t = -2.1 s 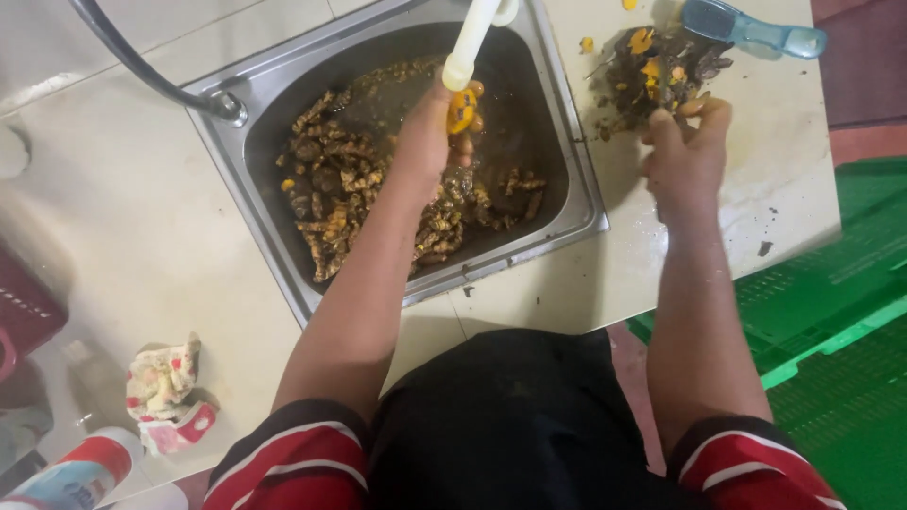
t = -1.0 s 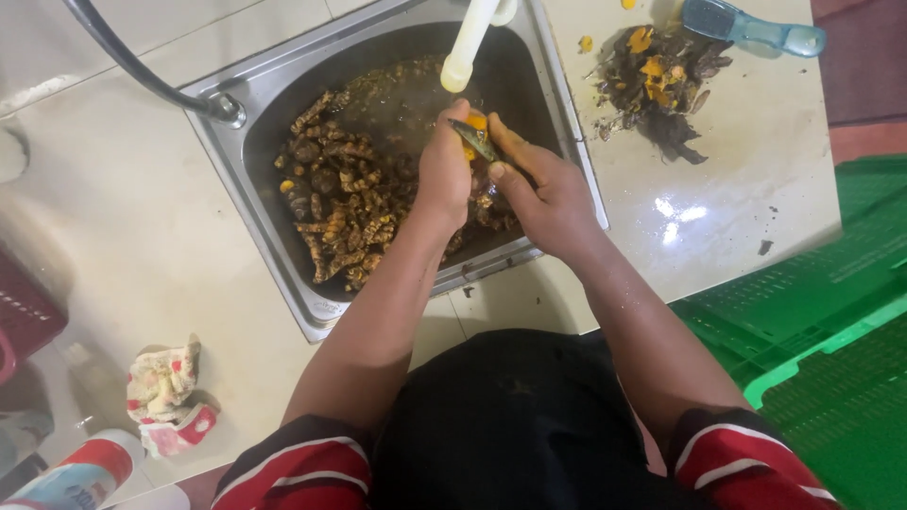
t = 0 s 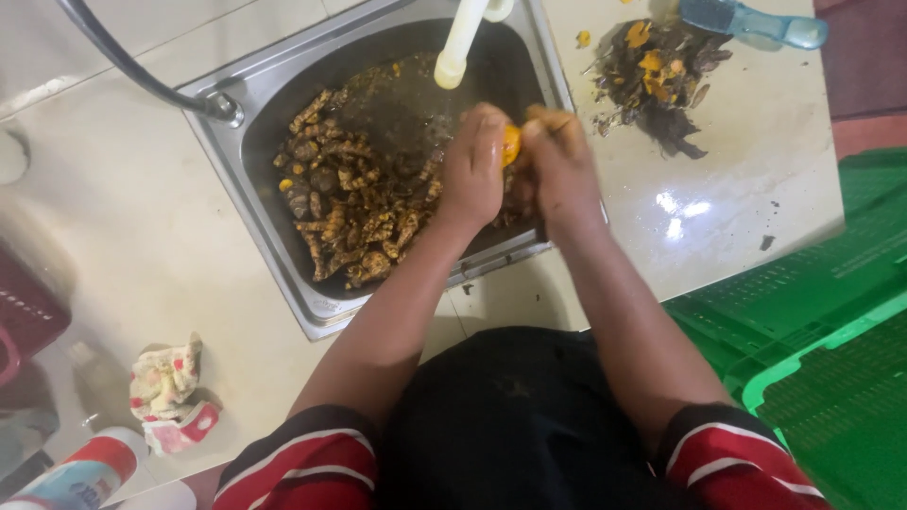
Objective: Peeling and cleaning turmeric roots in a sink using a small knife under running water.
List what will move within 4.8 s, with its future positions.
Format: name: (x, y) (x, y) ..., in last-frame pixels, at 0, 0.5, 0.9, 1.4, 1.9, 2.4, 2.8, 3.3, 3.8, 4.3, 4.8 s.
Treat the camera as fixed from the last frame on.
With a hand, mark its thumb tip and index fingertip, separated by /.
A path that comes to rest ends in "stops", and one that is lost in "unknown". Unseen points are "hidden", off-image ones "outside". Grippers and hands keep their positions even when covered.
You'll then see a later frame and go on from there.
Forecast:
small knife: (575, 107) (657, 91) (502, 132) (470, 133) (470, 129) (480, 129) (490, 128) (489, 133) (488, 138) (475, 129) (477, 168)
peeled orange turmeric piece: (509, 143) (443, 112) (471, 110) (473, 114) (472, 119) (484, 127) (481, 137) (462, 122) (471, 116) (474, 128) (477, 140)
left hand: (484, 115)/(502, 131) (426, 65)/(459, 90) (457, 80)/(482, 93) (461, 90)/(480, 104) (459, 100)/(482, 110) (470, 108)/(496, 117) (471, 111)/(492, 122) (452, 80)/(467, 100) (469, 84)/(482, 102) (477, 100)/(493, 117) (494, 117)/(493, 143)
right hand: (537, 126)/(532, 114) (654, 116)/(695, 75) (514, 153)/(524, 96) (487, 159)/(491, 112) (482, 158)/(490, 124) (495, 153)/(496, 127) (497, 145)/(497, 134) (648, 112)/(675, 85) (514, 163)/(514, 103) (488, 154)/(485, 122) (493, 189)/(485, 149)

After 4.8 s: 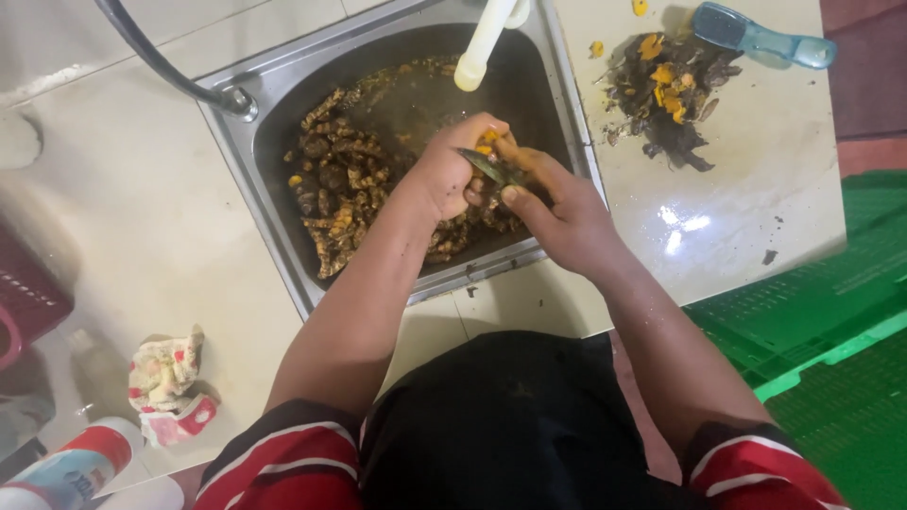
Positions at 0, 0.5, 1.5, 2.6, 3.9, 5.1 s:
small knife: (489, 169) (501, 148) (495, 143) (508, 117) (487, 134) hidden
peeled orange turmeric piece: (489, 142) (497, 169) (498, 125) hidden (490, 114) (485, 112)
left hand: (507, 119)/(505, 146) (514, 125)/(525, 145) (506, 98)/(515, 117) (507, 110)/(524, 115) (469, 83)/(501, 97) (472, 88)/(494, 91)
right hand: (504, 191)/(497, 150) (518, 175)/(516, 156) (511, 169)/(512, 121) (523, 144)/(519, 133) (502, 161)/(509, 106) (624, 126)/(640, 108)

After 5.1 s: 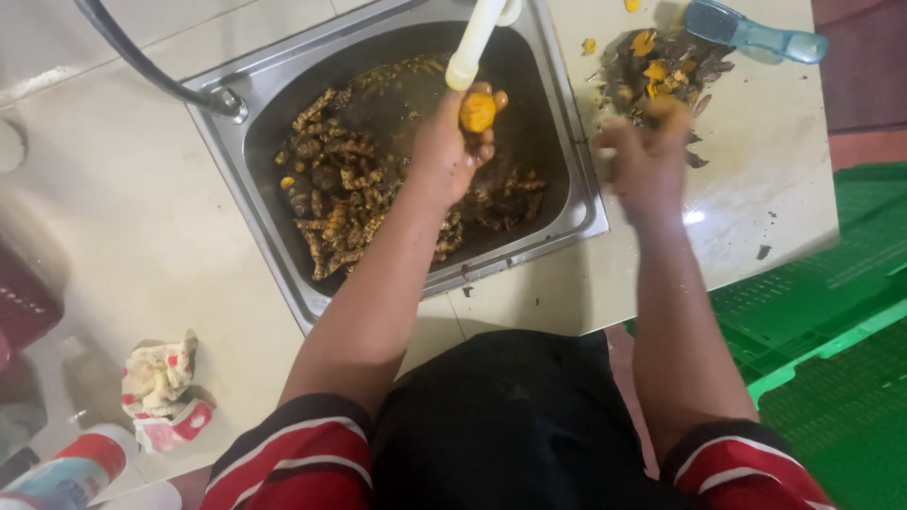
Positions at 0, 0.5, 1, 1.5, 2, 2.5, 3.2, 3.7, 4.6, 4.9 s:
small knife: hidden (619, 131) (608, 141) (609, 141) (602, 139) (604, 142) (603, 141) (609, 139) hidden hidden
peeled orange turmeric piece: (478, 111) (459, 114) (387, 148) (387, 148) (387, 148) (387, 148) hidden hidden hidden hidden
dark round turmeric root: hidden hidden hidden hidden hidden hidden (394, 168) (447, 165) (462, 137) (455, 141)
heap of unpeeled turmeric roots: (360, 190) (360, 190) (379, 210) (382, 185) (408, 201) (428, 197) (371, 222) stops
left hand: (465, 86)/(487, 89) (444, 64)/(474, 104) (375, 115)/(350, 91) (521, 150)/(485, 126) (407, 225)/(377, 173) (472, 80)/(445, 106) (420, 177)/(408, 157) (441, 140)/(453, 148) (452, 92)/(469, 99) (438, 92)/(461, 101)
right hand: (618, 124)/(634, 106) (624, 162)/(635, 122) (614, 168)/(628, 130) (615, 172)/(628, 135) (614, 166)/(624, 132) (617, 165)/(627, 130) (613, 168)/(624, 133) (622, 157)/(637, 119) (480, 129)/(486, 144) (500, 132)/(496, 144)

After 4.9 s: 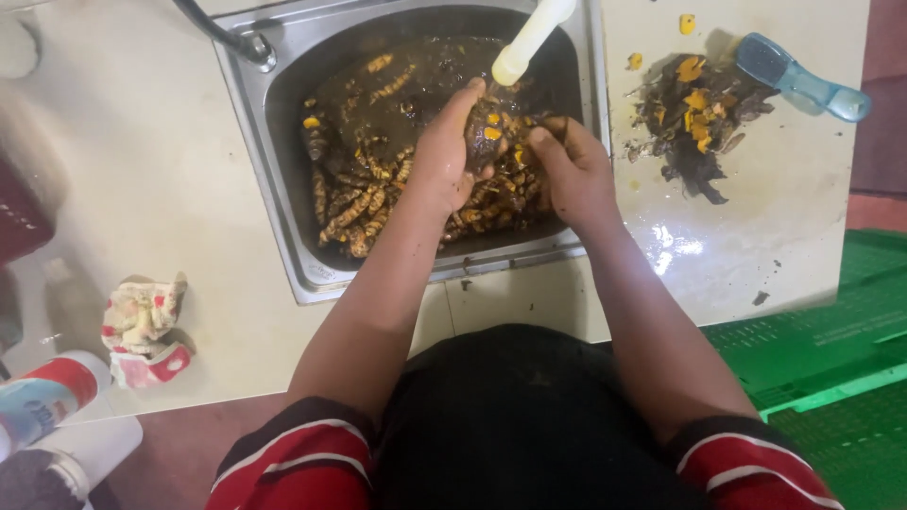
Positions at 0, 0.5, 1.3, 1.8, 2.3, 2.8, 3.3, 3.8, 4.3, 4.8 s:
small knife: hidden hidden (505, 131) (503, 138) (507, 146) (506, 148) (505, 150) (504, 152) hidden hidden
dark round turmeric root: (486, 135) (480, 138) (513, 118) (496, 134) (497, 153) (496, 123) (491, 119) (506, 134) (514, 143) (483, 118)
left hand: (480, 82)/(499, 95) (488, 101)/(498, 101) (495, 81)/(522, 88) (490, 91)/(495, 100) (495, 106)/(497, 116) (492, 91)/(515, 107) (482, 78)/(504, 98) (497, 90)/(500, 126) (517, 104)/(523, 113) (466, 61)/(488, 65)
right hand: (533, 134)/(527, 145) (604, 136)/(591, 135) (522, 159)/(548, 88) (519, 161)/(520, 108) (534, 175)/(519, 129) (632, 141)/(653, 95) (622, 157)/(653, 84) (522, 178)/(528, 129) (590, 151)/(589, 122) (631, 159)/(643, 105)

